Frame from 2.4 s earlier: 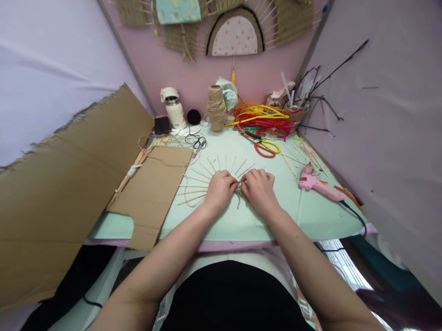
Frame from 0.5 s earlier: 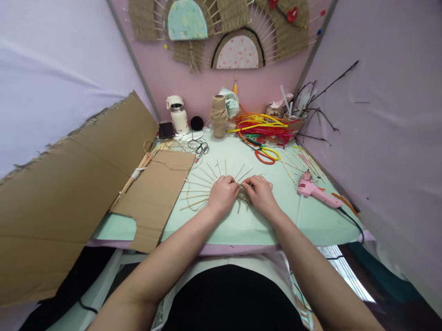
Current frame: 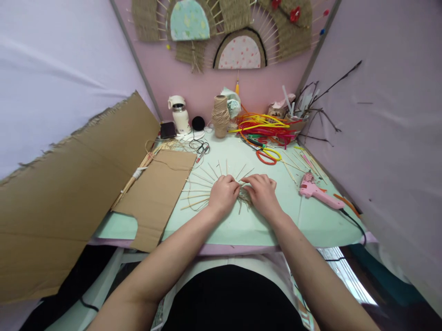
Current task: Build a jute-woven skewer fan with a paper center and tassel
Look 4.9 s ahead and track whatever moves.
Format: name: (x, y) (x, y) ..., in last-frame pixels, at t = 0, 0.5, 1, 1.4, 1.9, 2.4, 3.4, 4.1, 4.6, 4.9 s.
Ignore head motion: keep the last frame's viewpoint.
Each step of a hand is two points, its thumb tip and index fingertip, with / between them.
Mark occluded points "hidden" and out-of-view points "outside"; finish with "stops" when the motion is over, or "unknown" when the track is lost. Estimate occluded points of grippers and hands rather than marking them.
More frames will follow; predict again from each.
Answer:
skewer fan with paper center and jute tassel: (237, 187) (237, 186) (236, 185) (233, 183) (233, 184) (230, 183) stops
strand of jute twine: (240, 185) (239, 185) (239, 186) (236, 187) (234, 187) (233, 187) stops
left hand: (239, 186)/(240, 190) (239, 186)/(239, 191) (237, 187)/(239, 189) (233, 186)/(234, 177) (228, 184)/(233, 178) (223, 189)/(223, 189) (218, 191)/(219, 195) (215, 192)/(219, 193) (215, 192)/(218, 193) (213, 189)/(217, 191)

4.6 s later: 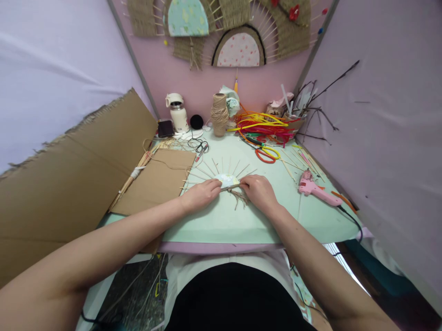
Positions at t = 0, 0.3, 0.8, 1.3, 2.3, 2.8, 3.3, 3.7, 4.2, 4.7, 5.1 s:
skewer fan with paper center and jute tassel: (228, 182) (230, 180) (240, 185) (239, 198) (240, 262) (239, 264) (243, 266) (239, 267) (237, 270) stops
strand of jute twine: (230, 187) (231, 185) (243, 186) (245, 182) (246, 245) (245, 247) (254, 250) (249, 252) (243, 253) (240, 254) (239, 252)
left hand: (215, 191)/(219, 192) (214, 188)/(218, 190) (217, 190)/(232, 189) (221, 188)/(230, 186) (206, 256)/(227, 249) (222, 256)/(238, 252) (239, 262)/(253, 256) (229, 253)/(244, 258) (211, 258)/(230, 270) (213, 270)/(218, 263) (204, 252)/(221, 256)
right hand: (243, 183)/(240, 188) (244, 182)/(242, 185) (260, 184)/(258, 190) (264, 178)/(262, 185) (274, 239)/(274, 253) (273, 240)/(267, 255) (272, 242)/(268, 255) (273, 247)/(266, 258) stops

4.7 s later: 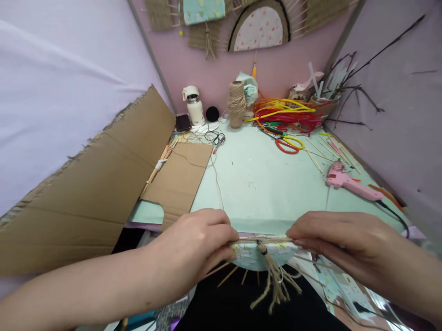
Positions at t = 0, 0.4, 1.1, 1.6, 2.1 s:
strand of jute twine: (262, 240) (262, 238) (263, 242) (278, 242) (278, 238)
left hand: (236, 252)/(240, 246) (227, 235)/(243, 240) (224, 244)/(248, 251) (274, 251)/(284, 249) (267, 241)/(275, 243)
right hand: (298, 234)/(293, 247) (299, 234)/(293, 247) (308, 245)/(281, 244) (308, 246)/(285, 247) (298, 239)/(286, 241)

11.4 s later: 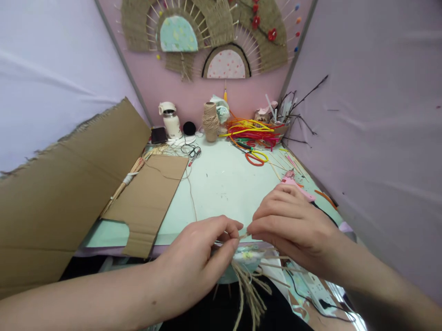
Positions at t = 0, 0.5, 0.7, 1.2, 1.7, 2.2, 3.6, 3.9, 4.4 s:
strand of jute twine: (243, 237) (243, 245) (243, 244) (243, 246) (244, 248) (243, 248) (244, 246) (248, 247) (246, 251)
left hand: (233, 240)/(237, 249) (236, 240)/(244, 236) (234, 239)/(242, 237) (232, 241)/(243, 243) (231, 242)/(240, 248) (232, 245)/(241, 245) (236, 249)/(247, 249) (240, 255)/(252, 261) (237, 260)/(244, 252)
right hand: (257, 229)/(250, 236) (260, 239)/(259, 250) (259, 237)/(257, 247) (258, 243)/(256, 251) (259, 246)/(257, 252) (262, 249)/(258, 258) (270, 256)/(254, 257) (270, 259)/(255, 260) (279, 264)/(260, 258)

